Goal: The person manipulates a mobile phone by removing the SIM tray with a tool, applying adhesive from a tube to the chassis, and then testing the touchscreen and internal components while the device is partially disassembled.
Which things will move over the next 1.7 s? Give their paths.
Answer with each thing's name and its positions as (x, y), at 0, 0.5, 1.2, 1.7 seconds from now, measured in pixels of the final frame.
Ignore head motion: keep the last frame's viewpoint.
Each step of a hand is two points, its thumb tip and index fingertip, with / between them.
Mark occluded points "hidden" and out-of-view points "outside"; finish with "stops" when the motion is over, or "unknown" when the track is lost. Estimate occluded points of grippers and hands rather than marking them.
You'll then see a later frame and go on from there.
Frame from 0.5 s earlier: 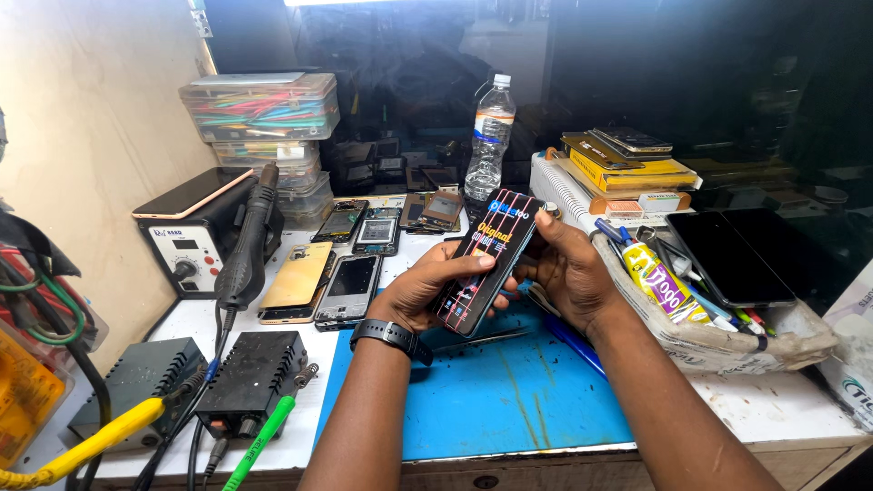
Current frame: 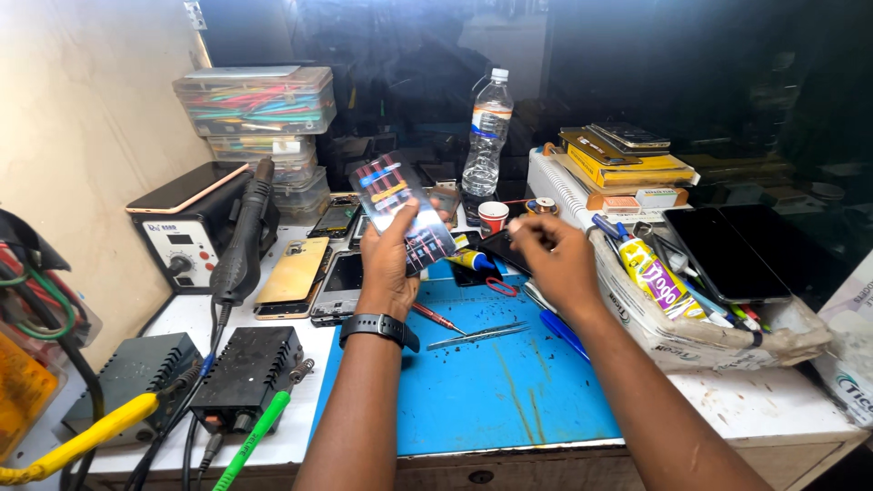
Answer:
phone with colorful printed screen: (402, 213) (374, 228) (377, 225) (388, 236)
small red screwdriver: (436, 318) (428, 314) (447, 292) (447, 292)
left hand: (419, 202)/(423, 196) (369, 199)/(387, 205) (368, 195)/(388, 199) (393, 208)/(410, 213)
right hand: (513, 229)/(512, 230) (442, 326)/(458, 316) (487, 258)/(500, 256) (501, 253)/(511, 251)

